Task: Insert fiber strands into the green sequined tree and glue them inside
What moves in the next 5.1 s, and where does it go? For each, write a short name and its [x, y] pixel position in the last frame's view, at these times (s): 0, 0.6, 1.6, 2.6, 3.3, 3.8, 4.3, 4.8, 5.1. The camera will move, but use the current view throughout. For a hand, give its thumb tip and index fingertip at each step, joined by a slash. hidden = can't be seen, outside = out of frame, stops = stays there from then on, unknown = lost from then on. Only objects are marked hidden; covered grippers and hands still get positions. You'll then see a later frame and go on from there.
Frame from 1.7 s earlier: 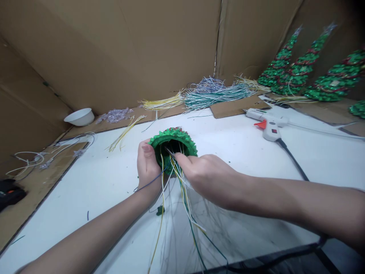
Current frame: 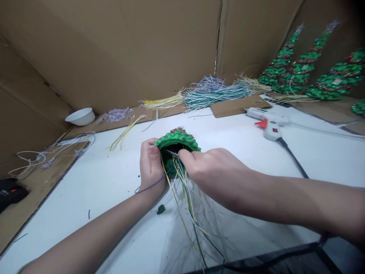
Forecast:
green sequined tree with dangling strands: [177, 146] [179, 147] [178, 146] hidden [161, 141] [178, 148] [184, 147] [192, 130] [181, 129]
slim metal tweezers: [174, 155] [182, 155] [183, 150] [212, 120] [207, 116] [213, 119] [222, 122] stops
left hand: [152, 145]/[164, 147] [154, 147]/[167, 145] [164, 147]/[166, 144] unknown
right hand: [201, 167]/[190, 169] [200, 165]/[199, 170] [197, 154]/[194, 157] [264, 87]/[255, 130] [207, 118]/[209, 122] [192, 113]/[189, 136] [186, 124]/[181, 138] [202, 106]/[189, 114] [198, 110]/[182, 108]

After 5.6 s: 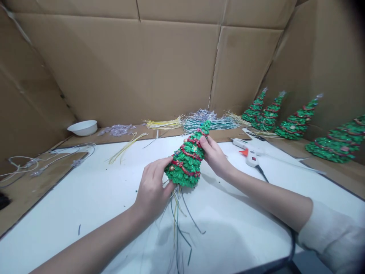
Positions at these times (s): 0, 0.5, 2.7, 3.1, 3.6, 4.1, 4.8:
green sequined tree with dangling strands: [189, 158] [187, 158] [161, 163] [163, 165] [159, 160] [167, 159] [171, 160]
small bunch of pale yellow fiber strands: hidden hidden hidden outside [201, 108] [198, 120] [187, 128]
left hand: [171, 177]/[174, 160] [165, 173]/[163, 154] [140, 173]/[147, 160] [144, 174]/[148, 161] [143, 168]/[149, 163] [149, 160]/[157, 159] [155, 157]/[161, 151]
right hand: [200, 136]/[193, 137] [198, 135]/[189, 138] outside [259, 43]/[251, 57] [215, 116]/[209, 115] [209, 118]/[206, 129] [199, 126]/[194, 132]

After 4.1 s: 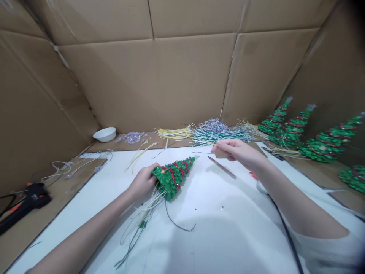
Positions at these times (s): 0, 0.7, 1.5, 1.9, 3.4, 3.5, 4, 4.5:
small bunch of pale yellow fiber strands: [204, 142] [192, 151] [189, 161] [185, 163] [186, 169] [185, 169] [181, 166] [182, 161]
left hand: [156, 175]/[164, 174] [162, 173]/[168, 166] [162, 170]/[155, 183] [170, 174]/[165, 185] [177, 181]/[183, 175] [177, 180]/[183, 173] [175, 176]/[181, 171] [173, 173]/[179, 169]
right hand: [215, 143]/[212, 152] [205, 150]/[199, 155] [199, 158]/[198, 165] [192, 166]/[184, 168] [186, 170]/[187, 174] [185, 171]/[186, 175] [183, 167]/[186, 172] [186, 157]/[180, 155]

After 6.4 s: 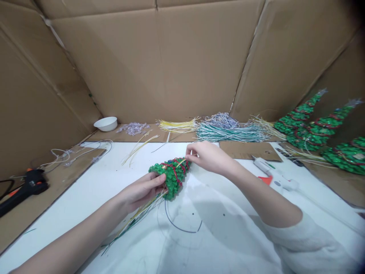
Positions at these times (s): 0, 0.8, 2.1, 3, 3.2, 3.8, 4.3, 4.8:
small bunch of pale yellow fiber strands: [182, 161] [181, 162] [154, 196] [152, 202] [152, 202] [151, 208] [151, 213] [150, 213]
left hand: [168, 174]/[176, 173] [169, 175]/[163, 187] [168, 175]/[165, 184] [168, 175]/[165, 184] [167, 175]/[165, 182] [167, 174]/[170, 180] [169, 176]/[168, 181] [168, 175]/[166, 184]
right hand: [187, 157]/[189, 162] [188, 157]/[189, 161] [179, 159]/[184, 166] [181, 164]/[180, 167] [182, 164]/[180, 167] [182, 161]/[180, 166] [182, 164]/[182, 170] [180, 164]/[181, 165]

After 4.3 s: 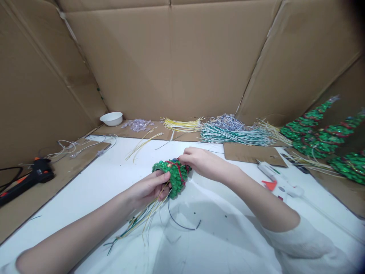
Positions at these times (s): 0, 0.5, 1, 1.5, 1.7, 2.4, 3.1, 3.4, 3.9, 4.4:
small bunch of pale yellow fiber strands: [154, 209] [153, 209] [153, 209] [152, 210] [152, 210] [149, 210] [150, 211] [151, 213] [150, 214] [148, 216]
left hand: [174, 173]/[172, 179] [173, 173]/[169, 182] [173, 172]/[173, 179] [173, 173]/[171, 180] [173, 172]/[170, 181] [173, 173]/[163, 183] [172, 172]/[168, 182] [171, 173]/[169, 181] [171, 173]/[173, 179] [170, 173]/[173, 180]

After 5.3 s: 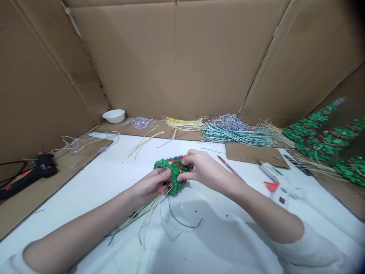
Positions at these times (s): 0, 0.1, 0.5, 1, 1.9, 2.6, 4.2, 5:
left hand: [172, 170]/[176, 179] [172, 170]/[175, 179] [172, 170]/[175, 180] [170, 170]/[174, 181] [178, 174]/[175, 173] [180, 173]/[178, 172] unknown

